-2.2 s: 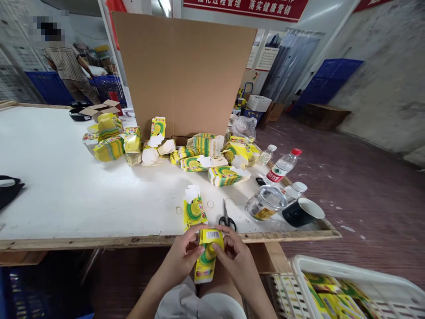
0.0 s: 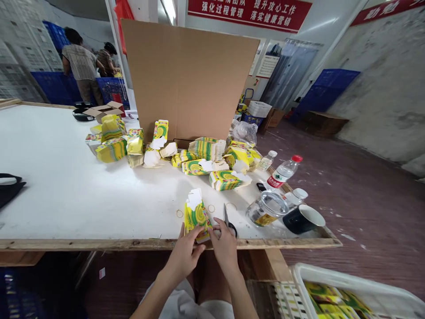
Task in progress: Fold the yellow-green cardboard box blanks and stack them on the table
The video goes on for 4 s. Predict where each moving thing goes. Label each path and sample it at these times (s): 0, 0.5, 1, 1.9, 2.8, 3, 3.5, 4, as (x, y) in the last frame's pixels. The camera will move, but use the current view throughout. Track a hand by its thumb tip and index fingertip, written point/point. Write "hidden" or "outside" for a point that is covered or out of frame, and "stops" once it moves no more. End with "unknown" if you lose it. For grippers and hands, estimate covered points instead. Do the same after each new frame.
yellow-green cardboard box blank: (199, 217) (204, 237) (208, 239) (214, 268) (210, 265) (211, 265) (324, 285) hidden
left hand: (203, 245)/(208, 228) (199, 232)/(210, 230) (205, 235)/(201, 226) (212, 268)/(209, 225) (213, 259)/(213, 235) (212, 256)/(210, 232) (206, 241)/(208, 223) (201, 239)/(201, 224)
right hand: (211, 225)/(213, 220) (215, 246)/(212, 239) (213, 247)/(211, 250) (224, 247)/(222, 243) (215, 247)/(218, 235) (221, 245)/(218, 234) (290, 264)/(293, 258) (212, 224)/(213, 219)

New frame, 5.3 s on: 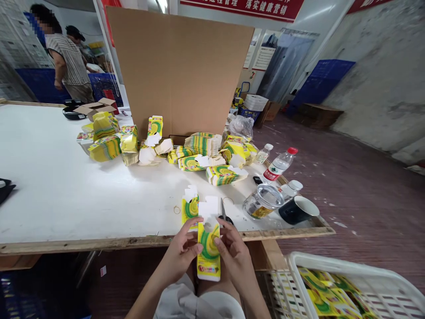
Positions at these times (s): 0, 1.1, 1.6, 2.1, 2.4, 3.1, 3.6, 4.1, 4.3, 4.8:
yellow-green cardboard box blank: (209, 245) (207, 256) (213, 258) hidden hidden hidden hidden hidden hidden hidden
yellow-green cardboard box blank: (191, 208) (191, 208) (191, 208) (191, 208) (190, 214) (192, 231) (193, 235) (205, 236) (208, 254) (213, 267)
left hand: (205, 244)/(203, 220) (209, 251)/(210, 224) (213, 255)/(212, 227) (198, 241)/(202, 217) (197, 243)/(203, 220) (190, 223)/(196, 215) (192, 226)/(199, 220) (199, 235)/(190, 211) (203, 248)/(201, 223) (208, 257)/(207, 230)
right hand: (217, 237)/(217, 222) (211, 241)/(213, 226) (224, 243)/(226, 230) unknown

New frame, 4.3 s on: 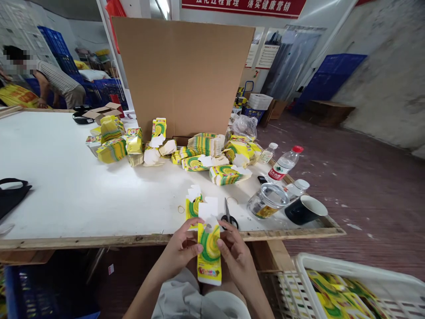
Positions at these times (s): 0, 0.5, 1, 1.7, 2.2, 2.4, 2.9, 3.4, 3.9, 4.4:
yellow-green cardboard box blank: (209, 247) (213, 260) (210, 255) (262, 258) hidden hidden hidden hidden hidden hidden
yellow-green cardboard box blank: (193, 208) (193, 208) (193, 208) (193, 208) (200, 210) (208, 212) (204, 230) (204, 228) (213, 239) (229, 263)
left hand: (206, 245)/(204, 222) (211, 254)/(210, 228) (211, 250)/(213, 224) (213, 240)/(214, 221) (205, 238)/(207, 218) (197, 222)/(194, 208) (202, 230)/(210, 225) (209, 231)/(198, 212) (217, 247)/(212, 217) (222, 270)/(211, 222)
right hand: (218, 238)/(217, 222) (230, 234)/(230, 226) (214, 243)/(215, 228) (272, 249)/(272, 242) (210, 216)/(212, 213) (221, 218)/(219, 214) (217, 235)/(214, 232) (215, 239)/(218, 238) (224, 244)/(229, 224) (235, 244)/(232, 245)

